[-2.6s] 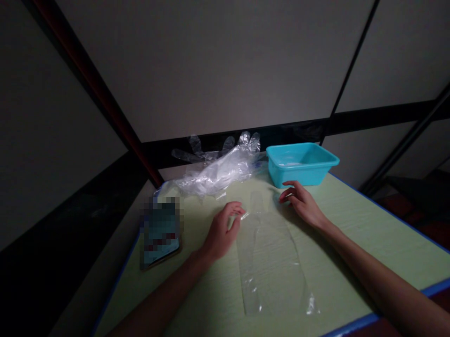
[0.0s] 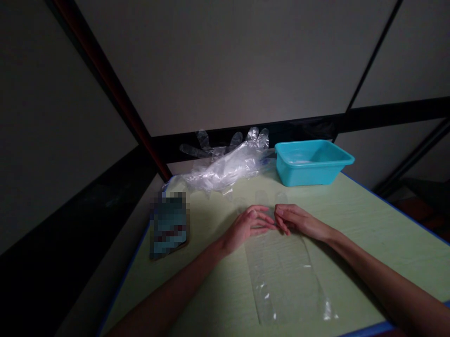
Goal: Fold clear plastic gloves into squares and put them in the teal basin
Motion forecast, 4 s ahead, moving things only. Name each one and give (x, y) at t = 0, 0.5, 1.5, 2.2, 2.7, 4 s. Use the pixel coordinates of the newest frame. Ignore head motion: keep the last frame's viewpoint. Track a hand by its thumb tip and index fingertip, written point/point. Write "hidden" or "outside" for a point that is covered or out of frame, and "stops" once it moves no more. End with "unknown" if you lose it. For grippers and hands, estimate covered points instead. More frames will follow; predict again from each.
left hand: (256, 209)/(268, 211) (224, 191)/(239, 193) (235, 193)/(253, 199) (232, 196)/(252, 200) (253, 206)/(273, 217) (247, 202)/(270, 218)
right hand: (275, 211)/(281, 226) (290, 190)/(294, 205) (284, 199)/(289, 215) (289, 193)/(295, 210) (278, 212)/(289, 233) (347, 319)/(358, 334)

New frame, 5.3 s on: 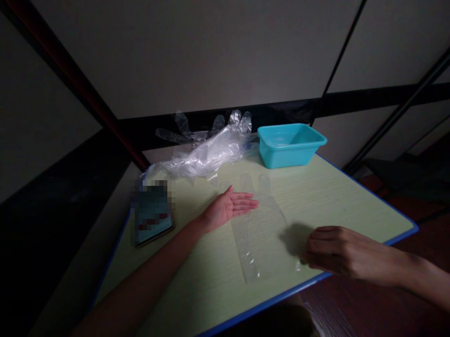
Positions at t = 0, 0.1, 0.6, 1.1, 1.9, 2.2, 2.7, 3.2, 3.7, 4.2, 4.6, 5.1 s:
clear plastic glove: (265, 231) (266, 231) (264, 231) (260, 217) (255, 193) (253, 191) (251, 195) stops
left hand: (233, 186)/(254, 198) (233, 185)/(254, 197) (234, 185)/(254, 198) (235, 186)/(254, 198) (241, 197)/(250, 197) (236, 188)/(249, 185) (234, 185)/(245, 182) (235, 186)/(247, 183) (235, 186)/(238, 178) (229, 192)/(224, 173) (224, 193)/(223, 174) (236, 199)/(238, 185)
right hand: (310, 263)/(317, 269) (311, 267)/(316, 273) (310, 264)/(308, 269) (292, 217)/(289, 221) (273, 175)/(276, 177) (272, 184)/(271, 177) (273, 199)/(264, 180) (269, 188)/(268, 171) (267, 190)/(265, 174) (267, 189)/(263, 173) (267, 189)/(264, 176) (268, 197)/(258, 187)

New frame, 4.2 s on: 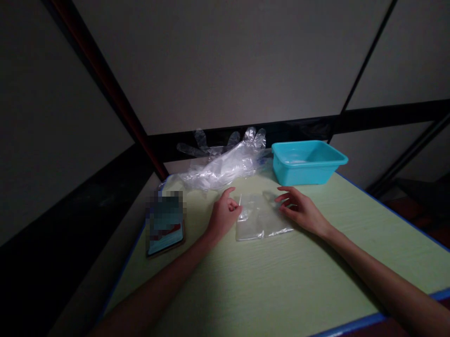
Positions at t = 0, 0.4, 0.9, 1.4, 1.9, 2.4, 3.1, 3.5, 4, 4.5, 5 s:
clear plastic glove: (263, 217) (262, 217) (261, 216) (262, 217) (261, 216) (261, 216) (261, 216) (260, 216) (262, 217) (264, 214) (273, 216)
left hand: (241, 208)/(238, 188) (236, 208)/(236, 189) (248, 217)/(251, 202) (268, 265)/(264, 225) (266, 269)/(266, 228) (264, 268)/(268, 228) (245, 276)/(253, 238) (242, 274)/(249, 236) (241, 253)/(249, 240) (245, 250)/(249, 241) (242, 221)/(245, 225)
right hand: (281, 208)/(277, 191) (281, 208)/(278, 193) (283, 218)/(272, 206) (290, 274)/(276, 229) (294, 275)/(280, 231) (296, 270)/(282, 232) (301, 266)/(288, 231) (302, 265)/(289, 231) (301, 235)/(300, 240) (297, 232)/(291, 232) (305, 207)/(303, 213)

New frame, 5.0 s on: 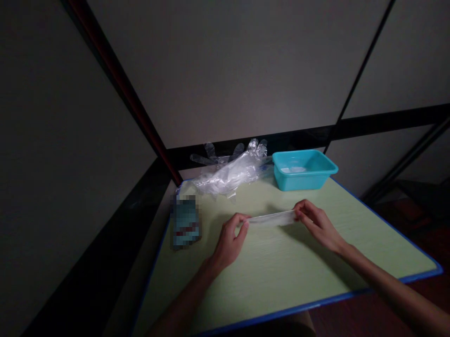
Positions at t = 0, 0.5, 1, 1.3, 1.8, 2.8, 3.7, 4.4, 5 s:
clear plastic glove: (271, 218) (265, 242) (265, 235) (265, 234) (264, 231) stops
left hand: (247, 222)/(249, 225) (246, 211)/(246, 217) unknown
right hand: (297, 212)/(296, 216) (287, 224)/(291, 227) (289, 243)/(293, 243) (302, 243)/(302, 247) (287, 237)/(270, 206) (286, 234)/(271, 201) unknown

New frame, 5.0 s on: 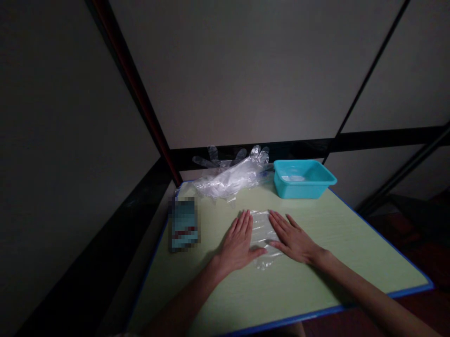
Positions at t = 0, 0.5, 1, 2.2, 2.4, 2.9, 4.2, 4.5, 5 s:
left hand: (266, 251)/(252, 217) (242, 223)/(247, 217) (243, 231)/(248, 218) (241, 232)/(247, 219) (241, 232)/(246, 219) (240, 225)/(241, 219) (244, 226)/(245, 220) (244, 226)/(245, 221) (243, 223)/(242, 219)
right hand: (270, 245)/(268, 216) (282, 236)/(279, 210) (291, 232)/(284, 209) (286, 249)/(276, 211) (285, 251)/(275, 212) (289, 237)/(282, 208) (290, 256)/(292, 261) (294, 256)/(282, 252) (287, 241)/(279, 239)

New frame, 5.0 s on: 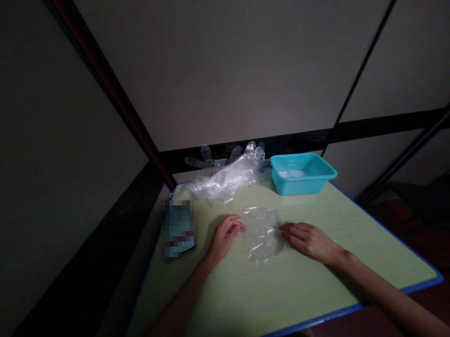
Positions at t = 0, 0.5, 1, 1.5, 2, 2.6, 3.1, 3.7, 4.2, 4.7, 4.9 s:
clear plastic glove: (262, 233) (262, 228) (262, 227) (259, 216) stops
left hand: (241, 225)/(240, 220) (240, 226)/(240, 219) (241, 225)/(240, 217) (241, 208)/(240, 209) (245, 213)/(240, 208) (239, 207)/(236, 203) (275, 233)/(274, 212) (283, 244)/(280, 219) (284, 246)/(280, 220) (284, 253)/(283, 226) (270, 246)/(270, 221)
right hand: (289, 241)/(281, 238) (289, 238)/(283, 237) (288, 238)/(282, 237) (282, 217)/(282, 221) (281, 217)/(279, 213) (280, 216)/(276, 213) (290, 225)/(282, 223) (287, 228)/(278, 222) stops

